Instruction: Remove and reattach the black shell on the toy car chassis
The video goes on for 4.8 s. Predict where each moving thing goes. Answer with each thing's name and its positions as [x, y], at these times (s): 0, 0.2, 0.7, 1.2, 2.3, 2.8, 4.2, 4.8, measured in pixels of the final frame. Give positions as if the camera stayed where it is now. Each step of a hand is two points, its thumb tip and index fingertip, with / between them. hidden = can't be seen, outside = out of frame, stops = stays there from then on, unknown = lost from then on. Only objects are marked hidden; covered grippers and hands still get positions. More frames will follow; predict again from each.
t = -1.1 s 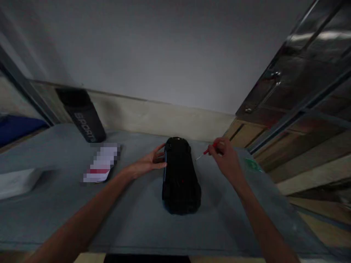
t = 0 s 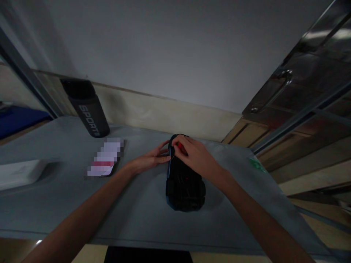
red-handled screwdriver: [179, 148] [175, 152] [175, 150] [175, 148] [197, 149] [202, 149] [197, 154] [198, 154]
left hand: [171, 158]/[172, 140] [171, 158]/[172, 140] [171, 159]/[172, 140] [171, 159]/[174, 141] [164, 143]/[165, 138] [168, 151]/[170, 146] [164, 152]/[170, 149] [164, 153]/[170, 149]
right hand: [175, 147]/[171, 148] [173, 143]/[172, 145] [171, 145]/[168, 145] [171, 149]/[166, 147] [195, 150]/[192, 149] [197, 149]/[195, 147] [195, 155]/[194, 154] [197, 156]/[194, 154]

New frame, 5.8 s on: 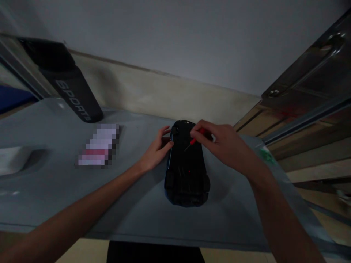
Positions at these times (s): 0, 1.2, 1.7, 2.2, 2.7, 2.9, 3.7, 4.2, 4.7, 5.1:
red-handled screwdriver: [195, 139] [178, 136] [179, 135] [181, 135] [181, 134] [180, 136] [183, 134] [226, 133] [211, 149] [211, 156]
right hand: [190, 131]/[192, 138] [174, 133]/[171, 135] [174, 134]/[168, 134] [174, 135]/[170, 137] [171, 134]/[169, 137] [172, 135]/[169, 137] [173, 133]/[173, 132] [215, 129]/[211, 120] [207, 148]/[206, 145] [203, 126]/[198, 123]

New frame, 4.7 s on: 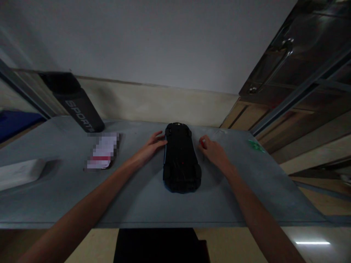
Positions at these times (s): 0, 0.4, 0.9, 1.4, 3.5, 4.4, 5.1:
black toy car chassis: [181, 158] [181, 158] [180, 156] [181, 159] [215, 158] stops
left hand: [168, 141]/[165, 131] [168, 142]/[170, 133] [168, 142]/[169, 130] [168, 144]/[169, 132] [169, 140]/[164, 129] [189, 154]/[194, 149] [186, 153]/[187, 149]
right hand: [200, 144]/[199, 142] [193, 125]/[188, 123] [179, 119]/[177, 124] [179, 121]/[175, 121] [222, 150]/[218, 147] stops

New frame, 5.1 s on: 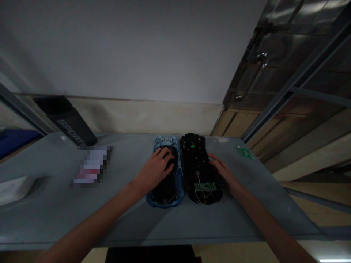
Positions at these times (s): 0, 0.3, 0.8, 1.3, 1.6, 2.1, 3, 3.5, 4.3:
black toy car chassis: [199, 169] [199, 169] [199, 169] [199, 169] [207, 164] [206, 164] stops
left hand: [173, 164]/[175, 160] [173, 160]/[174, 161] [171, 160]/[173, 161] [171, 159]/[173, 162] [174, 153]/[176, 156] [178, 153]/[183, 149] [153, 154]/[159, 142] [155, 157]/[158, 142] [156, 157]/[160, 143]

